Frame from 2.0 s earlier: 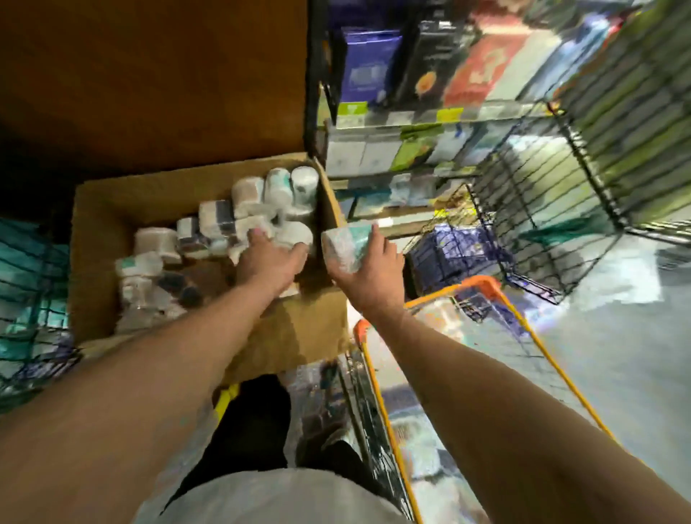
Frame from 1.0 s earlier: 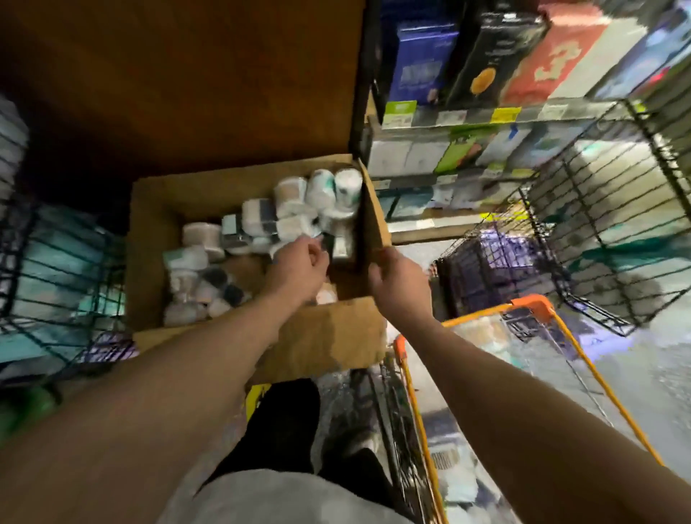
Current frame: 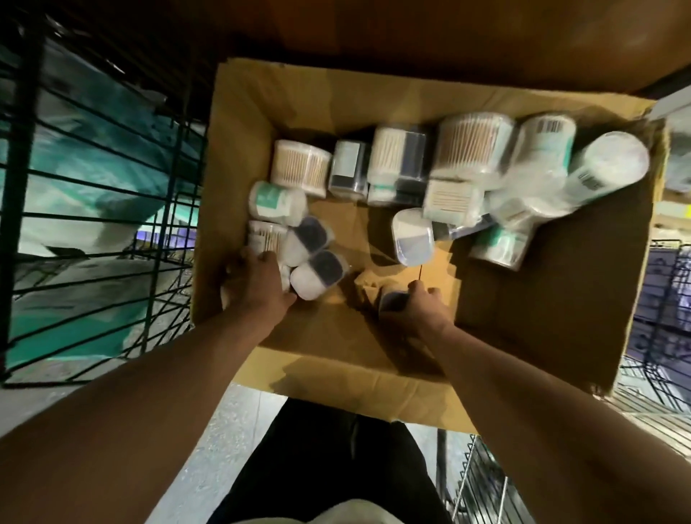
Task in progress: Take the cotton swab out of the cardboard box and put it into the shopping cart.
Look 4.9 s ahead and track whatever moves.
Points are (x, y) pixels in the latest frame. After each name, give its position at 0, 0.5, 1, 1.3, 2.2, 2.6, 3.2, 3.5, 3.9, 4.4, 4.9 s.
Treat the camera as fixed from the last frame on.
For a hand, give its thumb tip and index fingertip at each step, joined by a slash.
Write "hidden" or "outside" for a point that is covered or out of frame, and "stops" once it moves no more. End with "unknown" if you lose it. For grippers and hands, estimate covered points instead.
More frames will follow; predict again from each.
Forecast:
square black-and-white swab box: (395, 304) (388, 307) (389, 306) (405, 301) outside outside hidden hidden hidden hidden hidden
clear round swab container: (254, 284) (268, 285) (306, 286) (316, 284) outside outside hidden hidden hidden hidden hidden
round tub of wooden swabs: (267, 239) (267, 239) (267, 239) (267, 239) (267, 239) (267, 239) (267, 239) (270, 244) (277, 246) (307, 255) (439, 255)
square black-and-white swab box: (412, 237) (412, 237) (412, 237) (412, 237) (412, 237) (412, 237) (412, 237) (412, 231) (412, 233) (402, 255) (547, 298)
left hand: (297, 295)/(272, 264) (308, 295)/(288, 269) (339, 283)/(315, 270) (353, 270)/(328, 257) outside outside (351, 314)/(336, 304) (304, 264)/(253, 238) (302, 256)/(258, 238) (334, 267)/(289, 242) (517, 327)/(454, 261)
right hand: (381, 314)/(408, 289) (382, 316)/(402, 292) (406, 302)/(405, 288) (424, 299)/(424, 283) outside outside (470, 311)/(469, 300) (401, 265)/(423, 233) (392, 264)/(424, 225) (385, 264)/(421, 238) (666, 358)/(642, 321)

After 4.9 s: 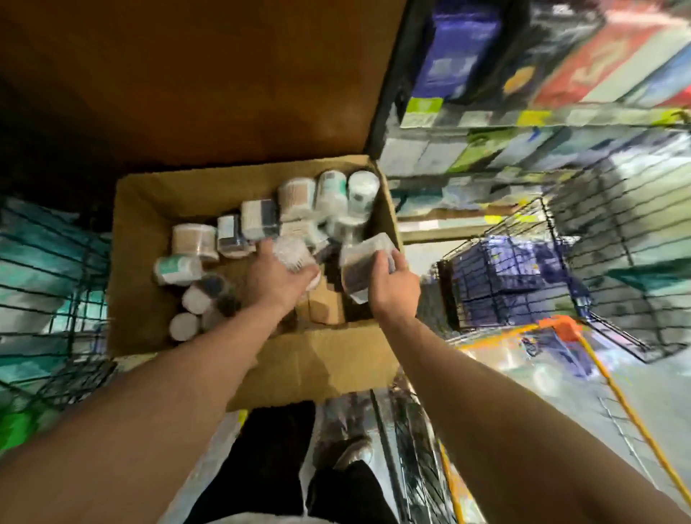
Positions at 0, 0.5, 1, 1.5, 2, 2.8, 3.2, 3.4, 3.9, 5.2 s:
round tub of wooden swabs: (294, 259) (475, 378) (445, 393) stops
square black-and-white swab box: (367, 267) (525, 429) hidden hidden hidden hidden hidden hidden hidden hidden
clear rectangular box of swabs: (301, 232) (301, 232) (301, 232) (301, 232) (305, 232) (295, 246) (445, 325) (514, 412) (560, 419) hidden
round swab tub with teal label: (355, 256) (355, 256) (355, 256) (355, 256) (348, 257) (352, 266) (504, 357) (568, 457) (555, 449) hidden
left hand: (318, 264)/(278, 242) (542, 441)/(499, 385) (463, 345)/(445, 327) (299, 248)/(286, 236) (326, 237)/(293, 231) (324, 254)/(272, 244) (476, 343)/(411, 305) (552, 438)/(467, 368) (535, 395)/(503, 373) (196, 295)/(189, 282)
right hand: (383, 251)/(392, 250) (582, 464)/(584, 463) (525, 366)/(511, 364) (340, 254)/(354, 248) (330, 258)/(366, 250) (340, 269)/(370, 269) (490, 361)/(511, 363) (556, 455)/(572, 465) (594, 446)/(588, 425) (236, 323)/(228, 294)

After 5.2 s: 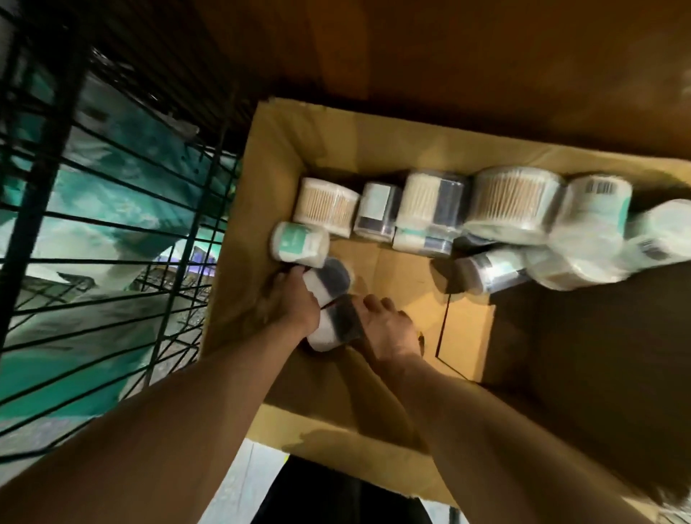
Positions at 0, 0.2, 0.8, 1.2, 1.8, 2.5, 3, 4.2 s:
square black-and-white swab box: (326, 281) (334, 282) (360, 293) (439, 324) outside hidden hidden hidden
square black-and-white swab box: (336, 325) (360, 322) (420, 310) (538, 371) outside hidden hidden hidden
small swab cylinder with teal label: (299, 243) (299, 243) (299, 243) (299, 243) (299, 243) (299, 243) (299, 243) (341, 274)
square black-and-white swab box: (433, 203) (433, 203) (433, 203) (433, 203) (433, 203) (433, 203) (433, 203) (421, 215)
left hand: (311, 291)/(305, 265) (326, 299)/(315, 271) (373, 317)/(340, 285) (478, 350)/(427, 332) outside outside (356, 336)/(360, 321) (349, 293)/(339, 246)
right hand: (348, 343)/(347, 298) (380, 344)/(386, 301) (410, 341)/(439, 313) (552, 373)/(572, 387) outside outside (478, 356)/(474, 360) (421, 234)/(430, 170)

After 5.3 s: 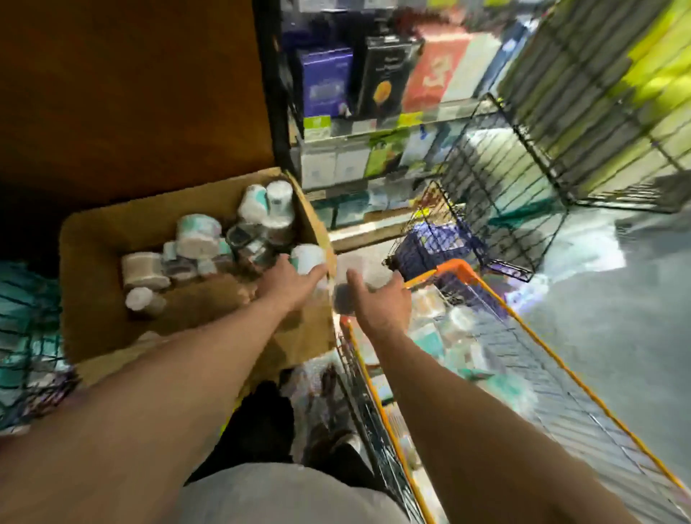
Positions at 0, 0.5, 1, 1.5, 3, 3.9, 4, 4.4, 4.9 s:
small swab cylinder with teal label: (308, 260) (455, 390) hidden hidden hidden hidden hidden hidden hidden
square black-and-white swab box: (356, 283) (500, 427) hidden hidden hidden hidden hidden hidden hidden
wide round tub of wooden swabs: (145, 270) (145, 270) (145, 270) (145, 270) (148, 268) (174, 271) (190, 266) (293, 262) (441, 396)
square swab box with teal label: (216, 263) (216, 263) (216, 263) (216, 263) (214, 278) (237, 269) (247, 262) (353, 271) (494, 444)
left hand: (327, 262)/(292, 262) (476, 410)/(431, 377) (387, 294)/(373, 303) (164, 298)/(161, 304) (163, 274)/(155, 251) (180, 270)/(156, 244) (196, 263)/(165, 237) (311, 259)/(261, 228) (480, 422)/(426, 371)
right hand: (353, 270)/(394, 277) (502, 423)/(518, 444) (437, 314)/(433, 319) (214, 255)/(221, 258) (207, 292)/(203, 255) (223, 265)/(246, 243) (232, 256)/(253, 238) (350, 267)/(376, 260) (498, 448)/(519, 454)

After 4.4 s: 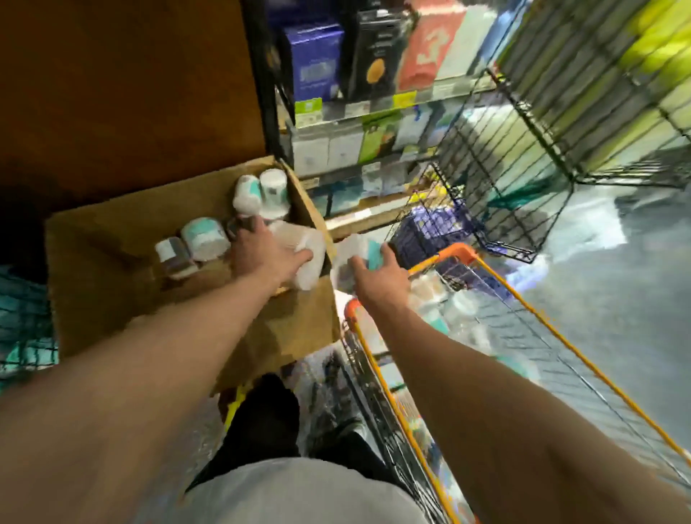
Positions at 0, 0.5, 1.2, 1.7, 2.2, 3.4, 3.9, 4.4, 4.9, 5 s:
wide round tub of wooden swabs: (295, 253) (446, 379) hidden hidden hidden hidden hidden hidden hidden hidden
square swab box with teal label: (357, 260) (502, 424) hidden hidden hidden hidden hidden hidden hidden hidden
large round swab tub with teal label: (205, 239) (205, 239) (205, 239) (205, 239) (208, 228) (266, 233) (435, 329) (448, 427) stops
square black-and-white swab box: (258, 243) (258, 243) (258, 243) (258, 243) (257, 249) (323, 254) (478, 365) hidden hidden hidden
left hand: (316, 250)/(261, 219) (492, 406)/(436, 358) (324, 260)/(313, 260) (213, 255)/(201, 246) (214, 246)/(204, 212) (280, 247)/(242, 228) (450, 365)/(416, 313) (473, 381)/(461, 371) (272, 242)/(270, 244) (246, 247)/(245, 246)
right hand: (356, 257)/(381, 248) (510, 430)/(529, 434) (377, 260)/(374, 269) (243, 244)/(249, 232) (265, 254)/(241, 231) (302, 249)/(334, 245) (478, 364)/(502, 379) (536, 383)/(530, 385) (297, 224)/(300, 227) (274, 218)/(280, 219)

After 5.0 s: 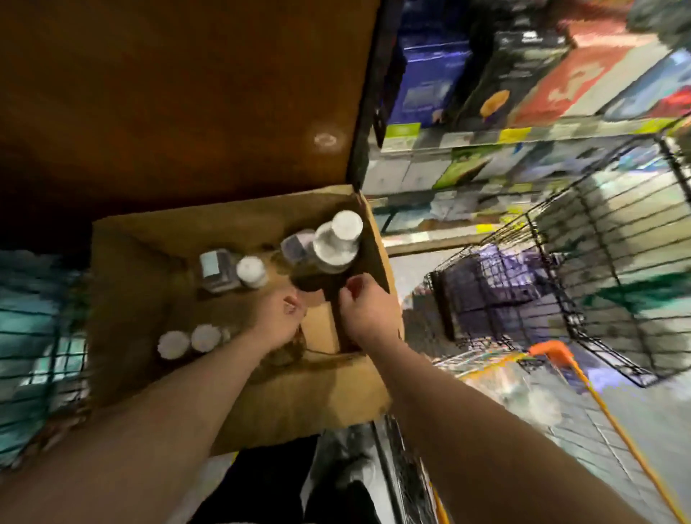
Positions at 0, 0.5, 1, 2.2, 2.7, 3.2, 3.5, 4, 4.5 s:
stack of round white swab tubs: (339, 240) (340, 239) (334, 247) outside outside hidden hidden hidden hidden
left hand: (303, 307)/(302, 308) (306, 242)/(309, 236) (325, 213)/(316, 235) outside outside (371, 310)/(365, 327) (300, 282)/(297, 286) (301, 264)/(293, 230) (304, 265)/(292, 241)
right hand: (344, 286)/(348, 283) (337, 250)/(353, 257) (357, 242)/(337, 252) outside outside (404, 310)/(399, 316) (325, 267)/(331, 268) (320, 274)/(328, 246) (320, 265)/(340, 246)

